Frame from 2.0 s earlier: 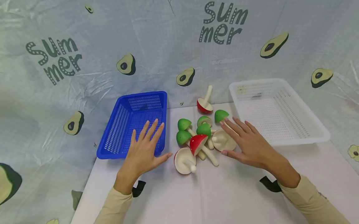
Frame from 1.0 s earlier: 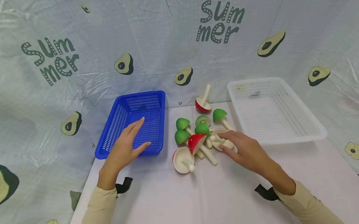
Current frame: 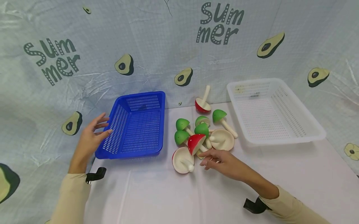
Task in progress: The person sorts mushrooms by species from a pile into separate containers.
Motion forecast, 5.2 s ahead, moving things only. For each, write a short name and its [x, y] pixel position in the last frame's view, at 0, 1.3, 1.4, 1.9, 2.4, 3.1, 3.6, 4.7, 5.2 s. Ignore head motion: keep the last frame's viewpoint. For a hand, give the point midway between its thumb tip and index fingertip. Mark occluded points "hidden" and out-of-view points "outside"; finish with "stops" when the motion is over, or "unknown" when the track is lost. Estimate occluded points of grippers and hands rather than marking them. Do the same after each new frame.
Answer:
red-capped toy mushroom: [183, 161] [183, 160] [184, 161] [187, 163] [189, 164] [184, 166] [181, 163] [167, 134] [156, 125]
left hand: [106, 121] [102, 129] stops
right hand: [199, 160] [187, 163] [187, 164] [195, 169] [196, 171] [192, 174] [188, 170] [171, 143] [160, 134]

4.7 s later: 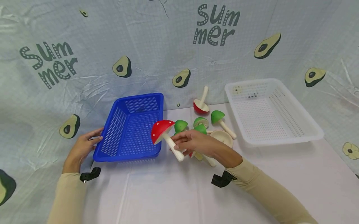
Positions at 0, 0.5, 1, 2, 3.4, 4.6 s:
red-capped toy mushroom: [165, 136] [154, 127] [148, 119] [140, 115] [143, 125] [145, 128]
right hand: [170, 145] [159, 136] [151, 127] [142, 120] [144, 115] [157, 111]

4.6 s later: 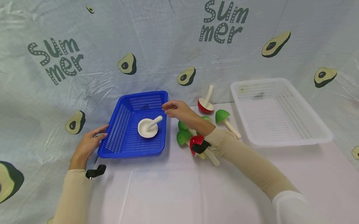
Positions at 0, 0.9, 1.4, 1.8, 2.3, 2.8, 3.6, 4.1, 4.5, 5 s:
red-capped toy mushroom: [200, 147] [200, 147] [200, 147] [200, 147] [200, 147] [200, 147] [200, 147] [201, 146] [197, 148] [189, 146]
right hand: [161, 109] [183, 121] [194, 127] [199, 134] [202, 145] [208, 156] [211, 156] [209, 156] [206, 157] [198, 155]

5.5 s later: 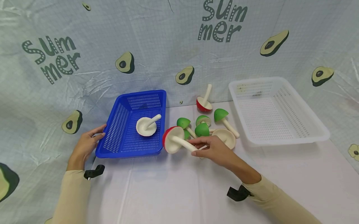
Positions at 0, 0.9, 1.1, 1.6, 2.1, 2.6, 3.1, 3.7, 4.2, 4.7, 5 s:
red-capped toy mushroom: [176, 141] [161, 133] [157, 136] [151, 136] [146, 135] [139, 136] [137, 141] stops
right hand: [187, 149] [172, 136] [169, 133] [159, 130] [149, 127] [141, 129] [148, 133] [173, 123] [189, 122] [204, 123] [210, 126]

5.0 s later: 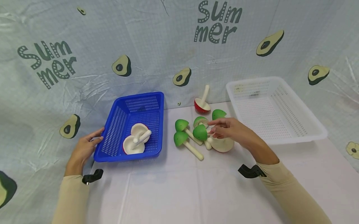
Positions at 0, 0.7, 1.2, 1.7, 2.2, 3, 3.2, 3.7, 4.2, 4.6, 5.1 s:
red-capped toy mushroom: [221, 142] [221, 142] [221, 142] [220, 141] [219, 144] [218, 142] [216, 141] [212, 134] [202, 132] [199, 132] [191, 128]
right hand: [208, 127] [220, 136] [220, 142] [219, 142] [218, 144] [219, 145] [219, 145] [216, 140] [211, 130] [205, 123] [195, 118]

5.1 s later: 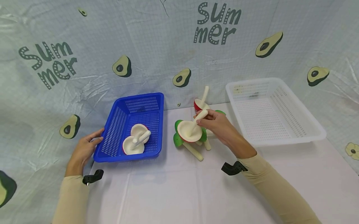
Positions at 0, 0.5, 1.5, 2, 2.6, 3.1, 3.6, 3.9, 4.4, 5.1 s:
red-capped toy mushroom: [191, 129] [183, 125] [168, 119] [161, 116] [154, 114] [151, 113] [149, 114] [151, 119] stops
right hand: [194, 118] [185, 112] [170, 104] [162, 99] [154, 98] [151, 99] [149, 101] [152, 100] [166, 102] [182, 99]

